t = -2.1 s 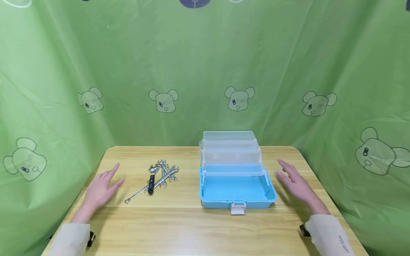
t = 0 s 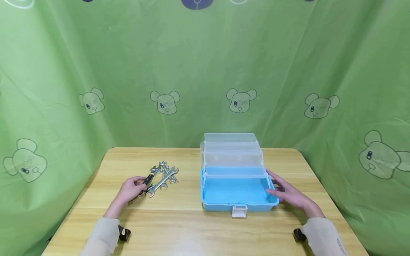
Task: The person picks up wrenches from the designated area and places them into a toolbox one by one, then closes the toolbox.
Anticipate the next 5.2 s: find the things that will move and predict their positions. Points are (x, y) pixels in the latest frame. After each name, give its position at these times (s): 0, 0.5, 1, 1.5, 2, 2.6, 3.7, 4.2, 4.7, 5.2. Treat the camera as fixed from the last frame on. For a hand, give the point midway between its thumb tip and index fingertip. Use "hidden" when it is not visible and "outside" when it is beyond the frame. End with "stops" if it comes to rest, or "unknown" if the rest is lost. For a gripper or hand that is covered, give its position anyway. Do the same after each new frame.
black-handled adjustable wrench: (150, 178) (149, 175) (149, 172) (149, 165) (149, 161) (155, 161) (190, 165) (204, 165) (211, 165) (214, 164)
left hand: (158, 182) (156, 177) (153, 174) (153, 168) (150, 166) (155, 165) (190, 167) (205, 167) (213, 165) (214, 165)

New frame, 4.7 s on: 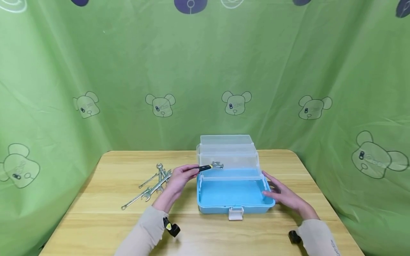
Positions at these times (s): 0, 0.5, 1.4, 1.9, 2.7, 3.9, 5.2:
black-handled adjustable wrench: (207, 167) (210, 166) (218, 163) stops
left hand: (209, 167) (210, 167) (216, 164) (217, 162) (216, 161) (164, 191) (162, 194)

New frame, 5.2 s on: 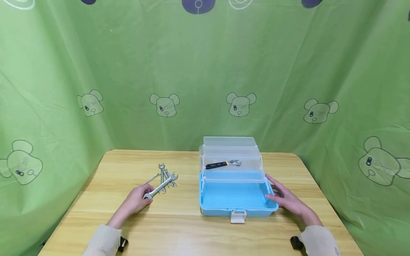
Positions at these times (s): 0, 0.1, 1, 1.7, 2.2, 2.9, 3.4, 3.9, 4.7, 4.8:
large silver open-end wrench: (161, 186) (161, 186) (162, 182) (164, 181) (167, 176) (176, 171) (186, 171) (199, 171) (214, 170) (215, 170)
left hand: (164, 195) (164, 194) (162, 183) (162, 182) (162, 179) (172, 174) (182, 173) (195, 173) (209, 171) (211, 171)

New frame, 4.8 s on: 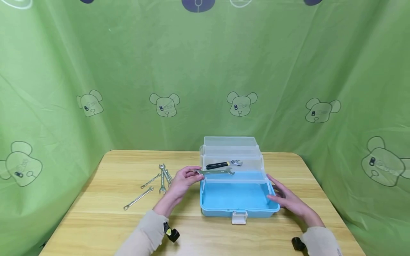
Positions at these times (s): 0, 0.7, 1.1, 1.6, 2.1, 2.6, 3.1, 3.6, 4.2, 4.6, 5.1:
large silver open-end wrench: (216, 171) (226, 171) (225, 170) (227, 168) stops
left hand: (212, 171) (223, 172) (222, 171) (224, 170) (223, 170) (225, 171) (224, 170) (224, 168) (219, 169) (193, 169) (177, 180)

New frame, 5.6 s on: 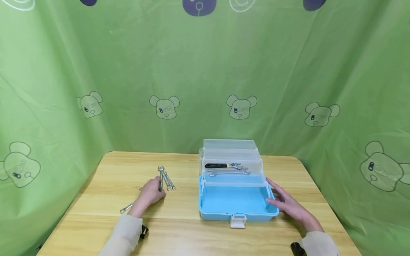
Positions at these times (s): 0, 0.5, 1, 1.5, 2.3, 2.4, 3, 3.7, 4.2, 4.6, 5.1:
medium silver open-end wrench: (161, 180) (163, 180) (165, 180) (167, 180) (167, 178) (167, 177) (166, 177) (166, 172) (165, 171) (164, 171) (166, 168)
left hand: (174, 189) (173, 191) (173, 193) (174, 192) (168, 185) (168, 184) (166, 182) (165, 176) (165, 172) (164, 170) (163, 167)

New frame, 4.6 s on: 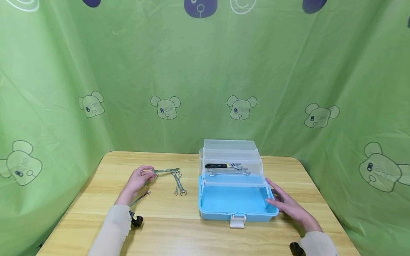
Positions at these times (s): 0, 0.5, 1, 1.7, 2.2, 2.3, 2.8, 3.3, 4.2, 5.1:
medium silver open-end wrench: (165, 171) (166, 167) (168, 165) (184, 168) (195, 171) (197, 171) (204, 173) (212, 176) (224, 176) (227, 175)
left hand: (164, 170) (164, 166) (165, 165) (179, 167) (189, 169) (191, 169) (199, 170) (207, 172) (220, 175) (223, 176)

